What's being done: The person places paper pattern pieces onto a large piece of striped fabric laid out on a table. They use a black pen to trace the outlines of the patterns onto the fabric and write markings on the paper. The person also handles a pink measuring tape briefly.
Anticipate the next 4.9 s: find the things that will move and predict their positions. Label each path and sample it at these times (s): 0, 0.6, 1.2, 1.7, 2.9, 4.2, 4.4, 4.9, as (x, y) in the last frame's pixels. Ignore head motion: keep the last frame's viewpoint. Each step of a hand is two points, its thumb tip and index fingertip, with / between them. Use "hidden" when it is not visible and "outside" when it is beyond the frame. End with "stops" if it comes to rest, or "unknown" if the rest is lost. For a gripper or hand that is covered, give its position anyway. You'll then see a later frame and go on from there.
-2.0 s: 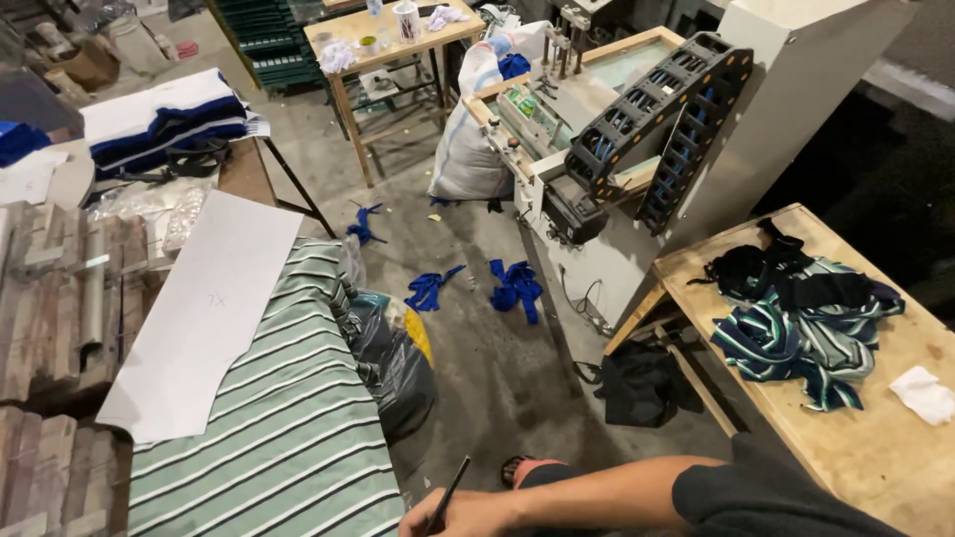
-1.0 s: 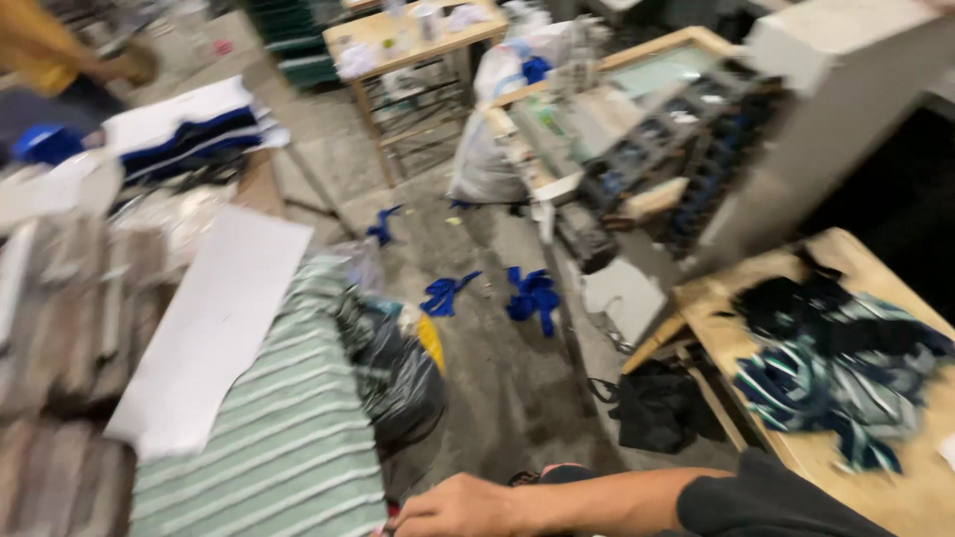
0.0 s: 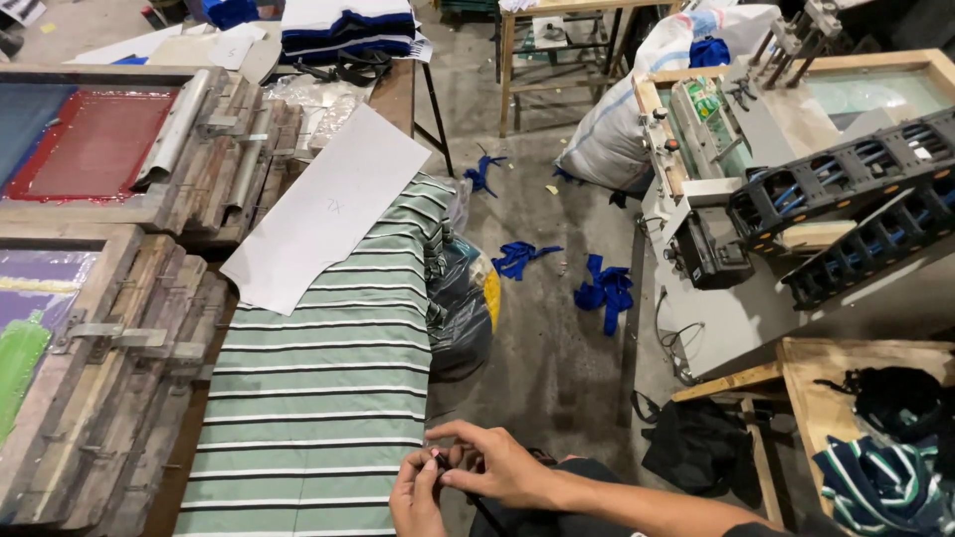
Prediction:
black marking pencil: (439, 468) (476, 476) (466, 465) (470, 457) hidden (444, 396) (431, 410) (422, 417)
pink peel-off strip: hidden hidden hidden hidden hidden (450, 357) (435, 370) (416, 376)
left hand: (428, 461)/(434, 458) (447, 453)/(463, 429) (436, 440)/(439, 435) (447, 438)/(448, 433) (443, 418)/(436, 422) (443, 423)/(451, 414) (433, 438)/(438, 431) (436, 445)/(439, 432)
right hand: (445, 480)/(432, 440) (460, 455)/(446, 442) (449, 450)/(437, 430) (454, 439)/(448, 422) (480, 424)/(473, 415) (461, 375)/(457, 333) (441, 387)/(437, 353) (414, 377)/(420, 371)

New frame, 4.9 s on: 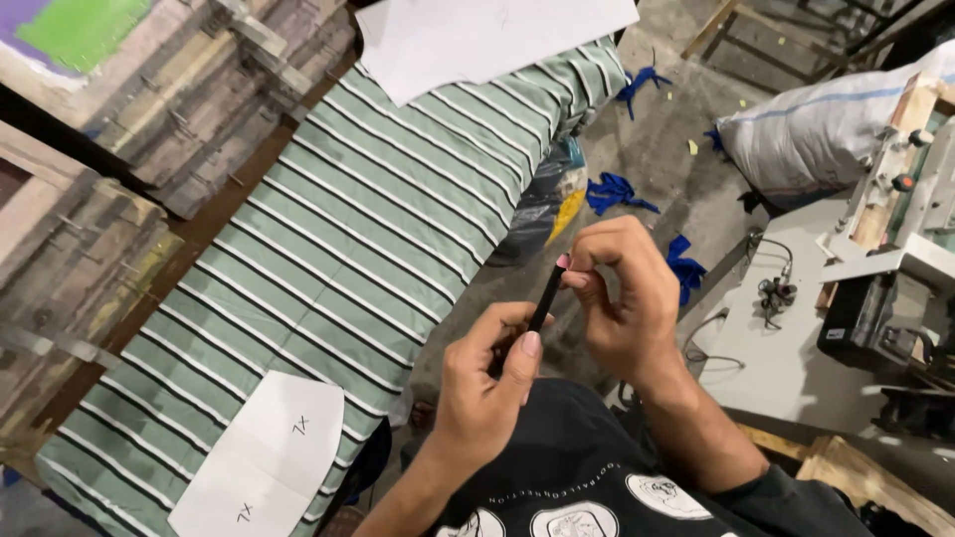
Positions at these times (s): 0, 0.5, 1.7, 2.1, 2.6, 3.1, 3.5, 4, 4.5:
black marking pencil: (543, 304) (475, 268) (494, 351) (476, 359) (471, 377) (459, 382) (431, 378) (372, 410) (345, 434)
pink peel-off strip: (563, 261) hidden (513, 327) (484, 328) (476, 338) (475, 346) (450, 348) (378, 372) (345, 396)
left hand: (537, 338)/(543, 327) (481, 289)/(486, 290) (489, 366)/(494, 347) (475, 381)/(486, 362) (476, 403)/(481, 382) (468, 398)/(461, 376) (435, 394)/(423, 371) (393, 421)/(374, 406) (359, 450)/(353, 433)
right hand: (562, 261)/(580, 261) (488, 226)/(489, 227) (537, 332)/(526, 309) (503, 341)/(495, 322) (475, 361)/(482, 350) (476, 348)/(466, 337) (452, 352)/(443, 338) (382, 370)/(370, 365) (343, 401)/(339, 390)

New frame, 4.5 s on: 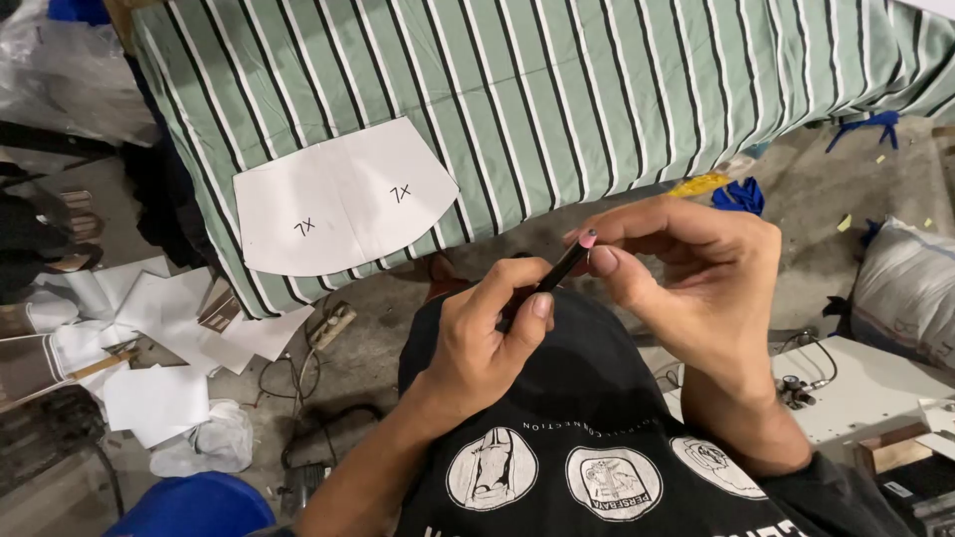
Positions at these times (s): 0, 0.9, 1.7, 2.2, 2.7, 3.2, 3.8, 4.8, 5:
black marking pencil: (555, 274) (561, 266) (540, 240) (515, 246) (547, 265) (662, 254) (728, 280) (538, 288) (517, 276)
pink peel-off strip: (586, 239) (592, 230) (578, 213) (563, 215) (612, 220) (767, 256) (858, 303) (626, 219) (610, 219)
left hand: (548, 297)/(547, 275) (556, 295)/(559, 274) (531, 260)/(552, 260) (511, 247)/(534, 248) (548, 237)/(568, 237) (672, 242)/(689, 241) (769, 236)/(765, 250) (528, 241)/(540, 243) (512, 243)/(523, 242)
right hand: (598, 247)/(599, 231) (612, 234)/(610, 228) (615, 215)/(608, 215) (618, 209)/(611, 204) (682, 223)/(679, 218) (854, 293)/(873, 292) (945, 364)/outside (732, 207)/(734, 198) (718, 212)/(721, 205)

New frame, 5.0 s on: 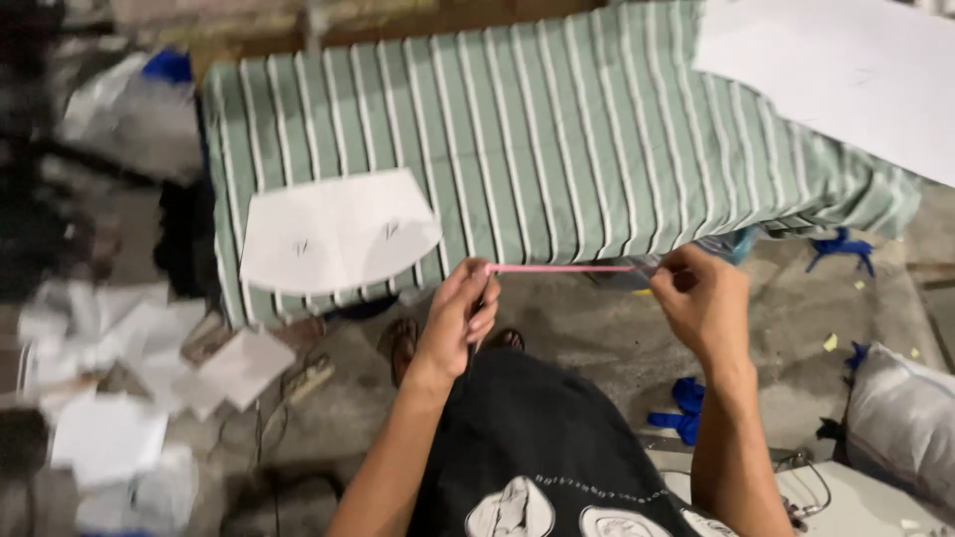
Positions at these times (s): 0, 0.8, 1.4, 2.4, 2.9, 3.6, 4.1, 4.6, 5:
black marking pencil: (479, 306) (357, 307) (314, 313) (416, 247) (419, 250) (421, 247) stops
pink peel-off strip: (569, 268) (598, 283) (534, 380) hidden hidden hidden hidden hidden hidden
left hand: (477, 275)/(488, 277) (371, 276)/(382, 301) (301, 247)/(313, 252) (298, 295)/(267, 262) (304, 302)/(272, 273) (315, 304)/(289, 269) stops
right hand: (660, 270)/(664, 266) (592, 280)/(606, 294) (582, 371)/(605, 361) (399, 275)/(402, 243) (417, 282)/(410, 253) (408, 282)/(407, 252) stops

